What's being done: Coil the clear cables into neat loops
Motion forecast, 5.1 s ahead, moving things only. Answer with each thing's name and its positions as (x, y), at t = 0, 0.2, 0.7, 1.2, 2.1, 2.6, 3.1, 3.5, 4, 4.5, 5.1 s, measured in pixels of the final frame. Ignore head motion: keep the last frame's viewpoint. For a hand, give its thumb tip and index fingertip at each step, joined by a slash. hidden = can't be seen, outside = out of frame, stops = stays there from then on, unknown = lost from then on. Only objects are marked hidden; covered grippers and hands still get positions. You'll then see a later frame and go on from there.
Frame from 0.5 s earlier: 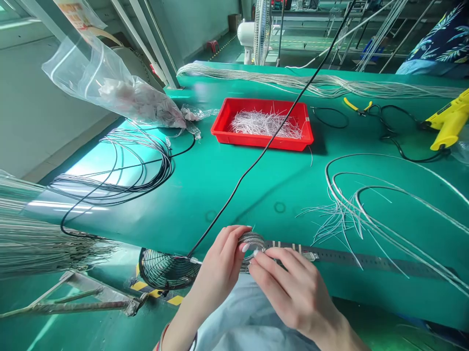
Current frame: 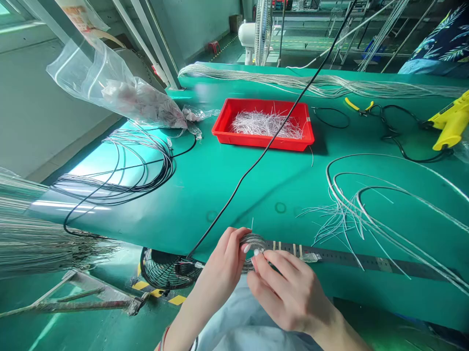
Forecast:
coiled clear cable: (252, 250) (252, 249) (258, 262) (264, 266) (264, 267) (263, 280) (266, 272) (270, 287) (271, 302) (270, 310) (274, 320)
white twist tie: (254, 240) (252, 234) (259, 238) (268, 246) (268, 244) (266, 244) (270, 247) (279, 273) (280, 287) (285, 309) (290, 322)
left hand: (246, 243)/(253, 235) (245, 242)/(253, 234) (253, 253)/(262, 241) (269, 273)/(270, 252) (272, 272)/(264, 249) (276, 252)/(272, 259) (281, 258)/(276, 258) (282, 289)/(280, 283) (285, 308)/(282, 296) (295, 347)/(288, 311) outside/(296, 317)
right hand: (258, 277)/(253, 278) (257, 280)/(251, 279) (275, 259)/(269, 268) (276, 250)/(281, 244) (273, 250)/(264, 250) (267, 242)/(262, 247) (273, 245)/(268, 248) (289, 275)/(286, 276) (291, 275)/(283, 282) (297, 290)/(294, 300) (301, 319)/(303, 329)

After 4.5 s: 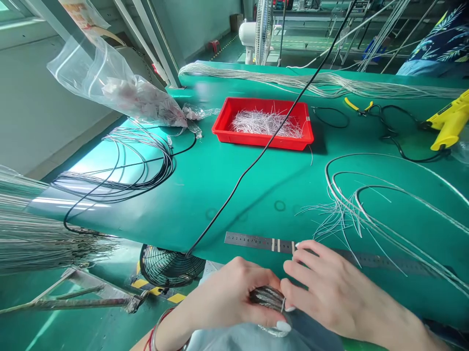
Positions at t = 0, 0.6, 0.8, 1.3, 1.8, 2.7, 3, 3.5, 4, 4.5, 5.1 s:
coiled clear cable: (268, 304) (272, 314) (271, 316) (274, 304) (261, 270) (265, 264) (275, 289) (278, 289) (273, 295) (278, 295) (272, 299)
white twist tie: (283, 303) (288, 316) (286, 319) hidden hidden hidden (287, 287) (287, 290) (284, 295) (283, 297) (282, 299)
left hand: (293, 339)/(286, 305) outside/(294, 311) (291, 345)/(290, 318) (284, 315)/(289, 303) (277, 290)/(282, 274) (281, 280)/(286, 267) (291, 303)/(283, 283) (288, 300)/(283, 283) (286, 316)/(278, 292) (293, 304)/(278, 294) (286, 320)/(279, 298)
right hand: (295, 285)/(292, 295) (299, 313)/(300, 323) (299, 310)/(302, 328) (297, 296)/(309, 319) (288, 273)/(294, 300) (291, 266)/(288, 286) (292, 290)/(289, 283) (291, 282)/(295, 302) (294, 292)/(293, 296) (291, 284)/(296, 308) (287, 304)/(294, 299)

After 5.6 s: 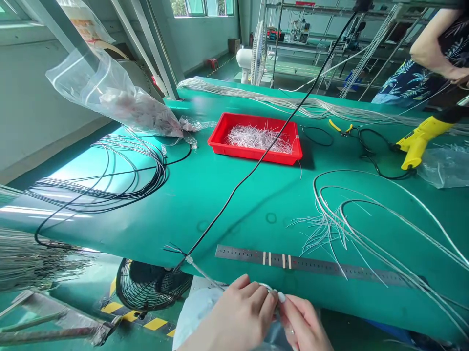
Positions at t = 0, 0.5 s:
coiled clear cable: (267, 296) (276, 300)
white twist tie: (276, 296) (279, 275)
left hand: (286, 313)/(271, 312) (286, 286)/(282, 265)
right hand: (284, 295)/(273, 302) (292, 330)/(277, 295)

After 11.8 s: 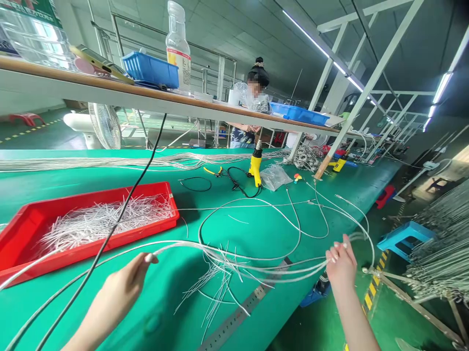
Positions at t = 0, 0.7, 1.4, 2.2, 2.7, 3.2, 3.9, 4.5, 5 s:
long clear cable with connector: (242, 263) (213, 267) (230, 287) (173, 319) (129, 332) (178, 269) (171, 294) (167, 319) outside
long clear cable with connector: (242, 273) (205, 282) (222, 291) (153, 345) outside outside hidden hidden hidden
right hand: (340, 234)/(333, 228) (231, 276)/(226, 249) (248, 220)/(238, 210) unknown

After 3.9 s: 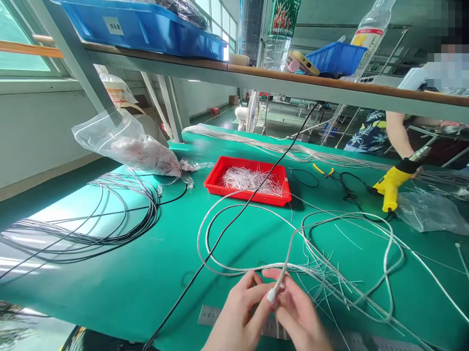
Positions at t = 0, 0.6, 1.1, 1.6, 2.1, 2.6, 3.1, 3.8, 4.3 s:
long clear cable with connector: (300, 244) (294, 258) (244, 270) (286, 293) (286, 293) (209, 251) (209, 241) (272, 286) (241, 256)
right hand: (271, 294)/(264, 272) (282, 262)/(285, 240) (289, 283)/(277, 282) (300, 271)/(286, 271) (303, 262)/(295, 264) (292, 253)/(293, 253) (293, 270)/(284, 277) (289, 258)/(284, 262) (282, 260)/(281, 253)

